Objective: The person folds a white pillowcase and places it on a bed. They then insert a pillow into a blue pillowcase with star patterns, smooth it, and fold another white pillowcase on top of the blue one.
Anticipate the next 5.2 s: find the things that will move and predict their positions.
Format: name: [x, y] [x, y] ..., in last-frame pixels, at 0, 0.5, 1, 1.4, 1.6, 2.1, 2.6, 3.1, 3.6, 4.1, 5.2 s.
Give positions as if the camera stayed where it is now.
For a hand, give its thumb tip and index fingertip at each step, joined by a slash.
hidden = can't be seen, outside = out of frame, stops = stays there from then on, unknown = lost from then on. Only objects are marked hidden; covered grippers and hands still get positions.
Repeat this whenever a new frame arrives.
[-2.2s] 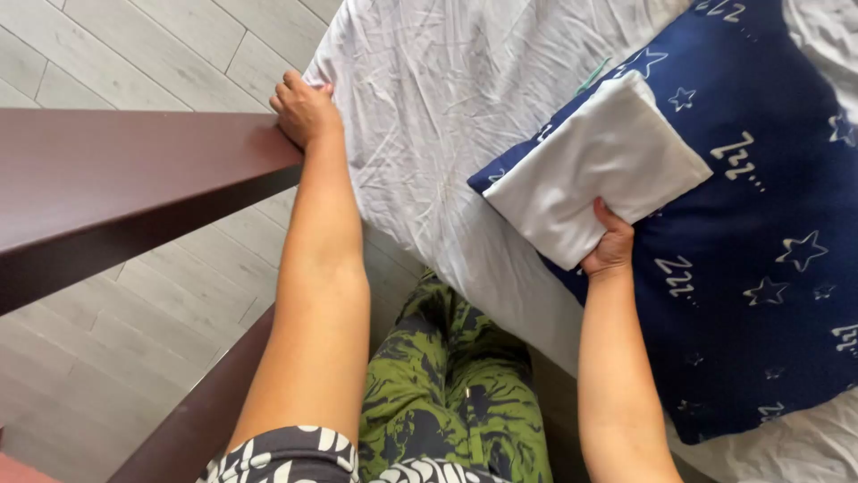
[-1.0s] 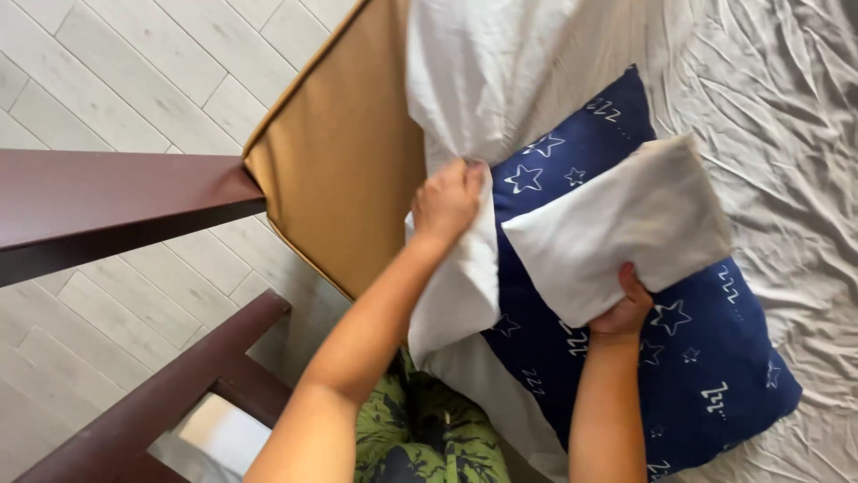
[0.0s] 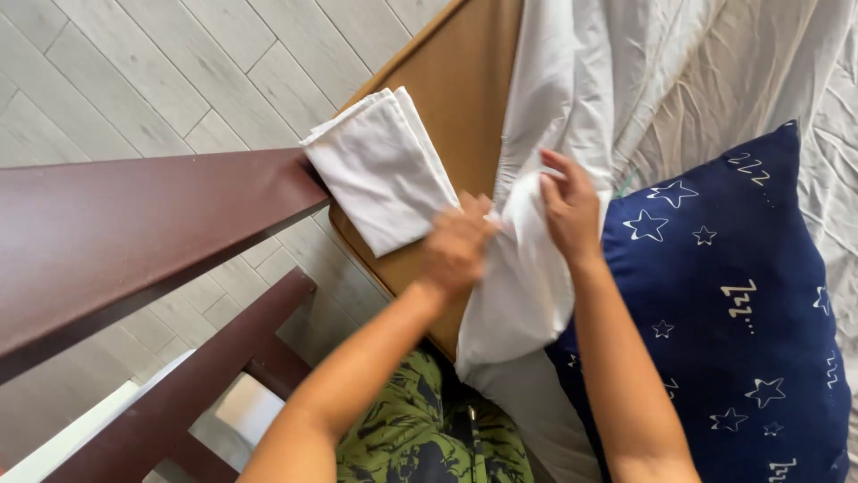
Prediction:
wrinkled white bed sheet: [684, 81] [780, 93] outside outside outside outside outside [612, 454] outside outside [857, 444]
blue star-patterned pillow: [711, 315] [711, 315] [711, 315] [711, 315] [711, 315] [711, 315] [698, 395] [695, 308] [692, 233] [683, 225] [697, 104]
left hand: [486, 252]/[501, 226] [541, 134]/[532, 107] [643, 23]/[589, 5] [616, 49]/[598, 71] [644, 131]/[622, 147] [635, 169]/[612, 169] [511, 210]/[506, 141] [516, 305]/[532, 282] [504, 223]/[510, 213] [540, 183]/[548, 194] [628, 139]/[675, 64]
right hand: [543, 177]/[546, 151] [579, 175]/[577, 161] [563, 258]/[559, 262] [660, 149]/[659, 145] [667, 68]/[663, 101] [713, 255]/[755, 256] [685, 415]/[697, 413] unknown

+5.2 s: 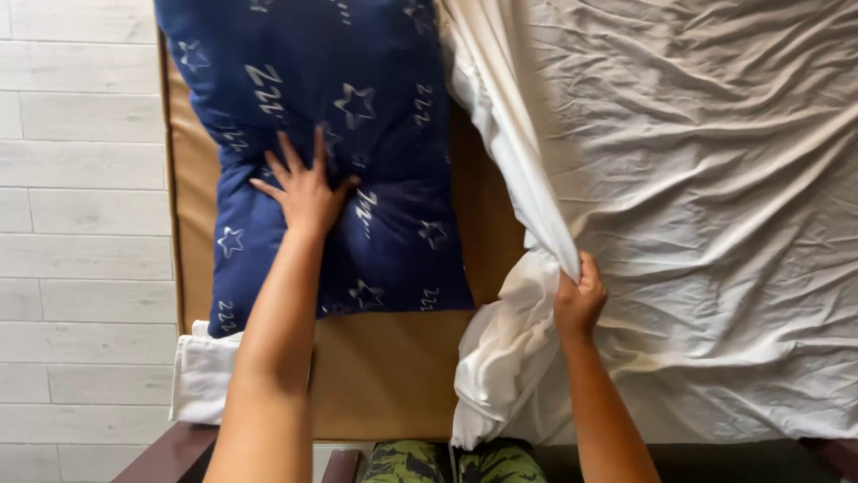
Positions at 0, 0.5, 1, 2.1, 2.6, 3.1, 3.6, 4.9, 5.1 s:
wrinkled white bed sheet: [690, 201] [678, 266] [765, 339] [791, 349] [754, 311] [722, 425] outside stops
blue star-patterned pillow: [328, 148] [273, 192] stops
white pillow: hidden hidden outside outside outside outside [763, 372] [626, 333] [610, 353]
large folded white cloth: hidden hidden hidden hidden [772, 296] [815, 311] [716, 352] [596, 297] [594, 298]
left hand: [357, 181]/[315, 126] [523, 178]/[481, 148] [525, 337]/[532, 327] [627, 387]/[646, 345] [610, 378]/[631, 342] [647, 370]/[645, 325] [681, 302]/[648, 289] [525, 325]/[502, 311] [522, 334]/[508, 326]
right hand: [565, 264]/[571, 251] [539, 390]/[542, 377] [606, 388]/[626, 385] [744, 377]/[745, 374] [797, 353]/[777, 372] [842, 345]/[806, 319] outside/[617, 459] [696, 315]/[731, 300] [656, 289]/[697, 259]

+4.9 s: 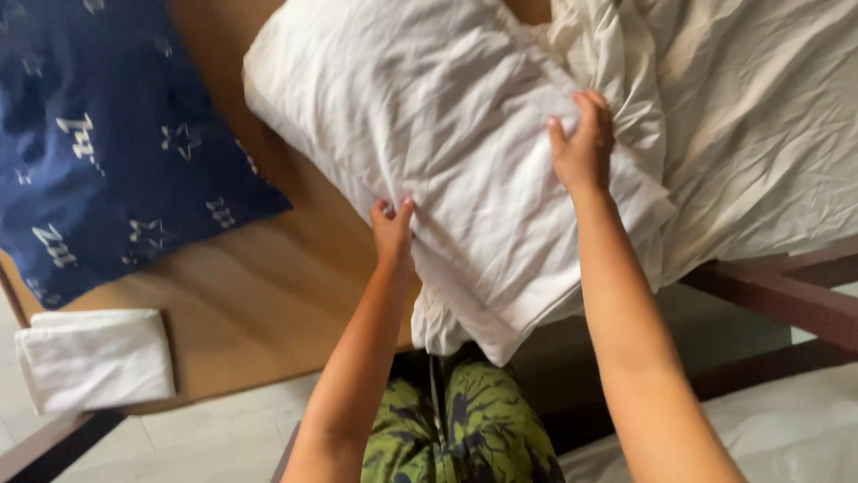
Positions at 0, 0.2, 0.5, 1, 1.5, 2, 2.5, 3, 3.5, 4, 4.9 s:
white pillow: [442, 148] [440, 186] stops
large folded white cloth: [476, 154] [476, 156] [438, 131] [462, 117] [443, 181] [465, 206] [469, 209] [472, 188] [475, 186] [490, 181] [485, 193]
left hand: [408, 200]/[390, 198] [400, 207]/[397, 209] [357, 193]/[358, 168] [310, 300]/[310, 278] [372, 242]/[373, 256] [372, 246]/[373, 223] [378, 203]/[380, 193] [397, 165]/[372, 140] [414, 142]/[398, 105] [401, 261]/[405, 258] [378, 159]/[366, 153]
right hand: [548, 126]/[576, 97] [505, 114]/[543, 72] [506, 80]/[504, 80] [672, 76]/[640, 78] [538, 206]/[548, 206] [576, 251]/[573, 243] [553, 176]/[550, 155] [554, 137]/[557, 133] [559, 128]/[568, 143] [597, 253]/[591, 253] [575, 139]/[593, 127]

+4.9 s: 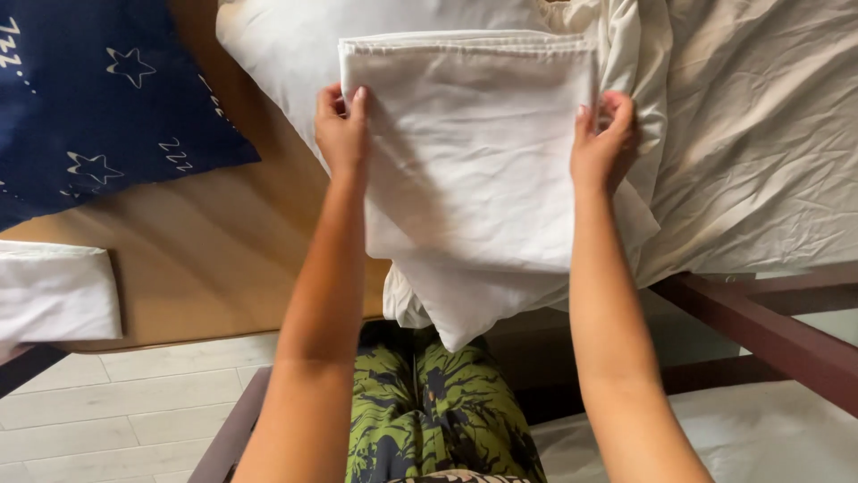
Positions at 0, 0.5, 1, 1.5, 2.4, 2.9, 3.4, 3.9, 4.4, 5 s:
blue star-patterned pillow: [87, 81] [87, 81] [87, 81] [87, 81] [87, 81] [87, 81] [87, 81] [87, 81] outside outside
white pillow: [429, 134] [429, 134] [429, 134] [429, 134] [429, 134] [429, 134] [429, 134] [429, 134] [399, 111] [454, 101]
large folded white cloth: [472, 154] [471, 157] [471, 157] [471, 157] [471, 84] [451, 94] [469, 103] [459, 87] stops
left hand: [365, 91]/[352, 82] [501, 135]/[498, 91] [406, 103]/[392, 57] [407, 264]/[417, 214] [362, 60]/[346, 38] [439, 66]/[421, 19] [368, 111]/[330, 73] [199, 132]/[139, 94] [90, 141]/[17, 76] outside
right hand: [574, 114]/[594, 105] [540, 150]/[565, 111] [454, 208]/[468, 163] [534, 302]/[525, 237] [566, 91]/[590, 66] [489, 74]/[515, 28] [535, 88]/[561, 85] [294, 130]/[278, 70] [261, 76]/[289, 42] [263, 68]/[283, 46]

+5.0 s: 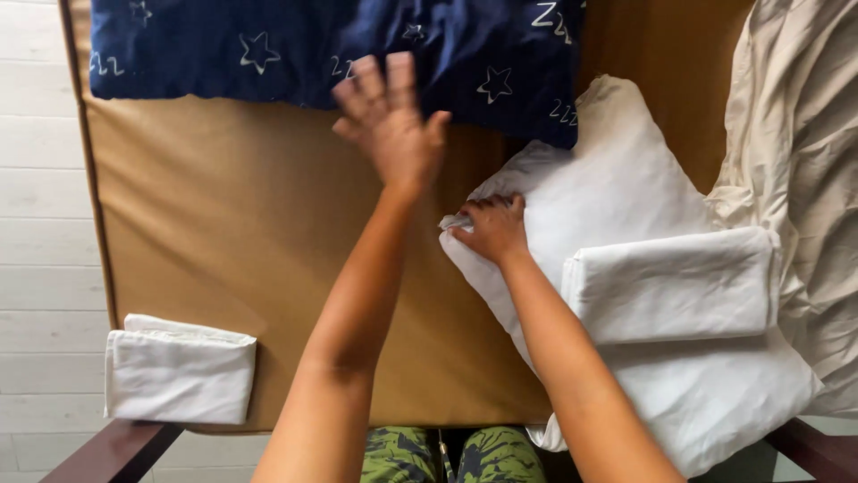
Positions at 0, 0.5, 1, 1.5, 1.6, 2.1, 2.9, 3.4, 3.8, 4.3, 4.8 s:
blue star-patterned pillow: [335, 34] [374, 53] [263, 147] stops
white pillow: [630, 275] [640, 276] [603, 277] [603, 277] [603, 277] [603, 277] [603, 277] [606, 331] [579, 255] [565, 257] [547, 277]
large folded white cloth: [670, 286] [670, 286] [697, 287] [518, 304] [422, 304] [186, 304] [142, 304] stops
left hand: [439, 105]/[392, 63] [403, 69]/[377, 51] [603, 319]/[563, 287] [419, 293]/[413, 283] [328, 303]/[322, 294] [273, 302]/[211, 288] [409, 256]/[383, 228] [491, 304]/[476, 282] [502, 417]/[489, 400] [447, 373]/[441, 357] [421, 357]/[408, 354]
right hand: [451, 230]/[465, 211] [458, 248]/[458, 228] [801, 298]/[806, 297] [605, 319]/[604, 286] [525, 308]/[523, 279] [320, 320]/[328, 277] [596, 360]/[607, 339] [724, 433]/[723, 435] [751, 281]/[833, 240] [537, 364]/[572, 330] [463, 416]/[461, 402]

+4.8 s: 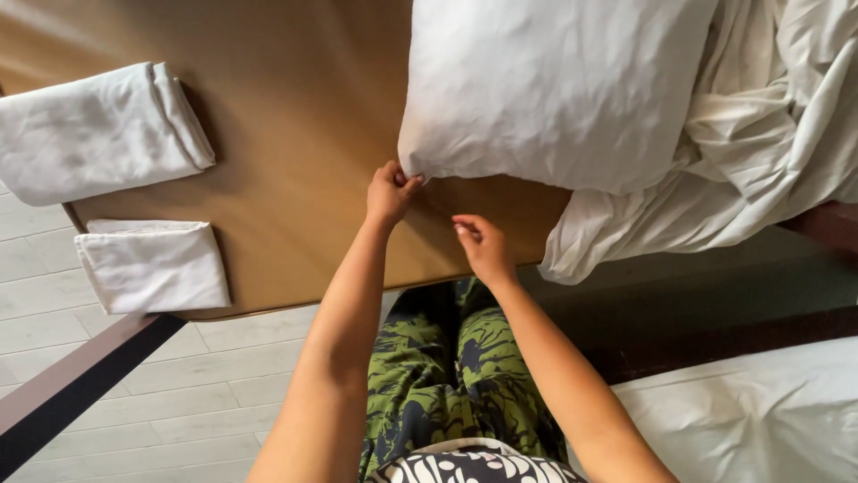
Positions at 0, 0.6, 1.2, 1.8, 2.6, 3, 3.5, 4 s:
white pillow: [556, 67] [540, 93] [550, 92] [547, 90] [546, 105] [533, 98] [533, 90] [521, 68]
left hand: [419, 180]/[405, 179] [416, 180]/[404, 197] [405, 180]/[412, 196] [410, 179]/[402, 188] [397, 173]/[399, 184] [392, 176]/[381, 177] [566, 209]/[580, 197] [568, 211]/[563, 205]
right hand: [464, 227]/[462, 215] [405, 203]/[419, 201] [410, 197]/[414, 202] [402, 196]/[405, 202] [482, 201]/[485, 200] [574, 221]/[574, 223] [580, 231]/[578, 229] [626, 230]/[627, 233]

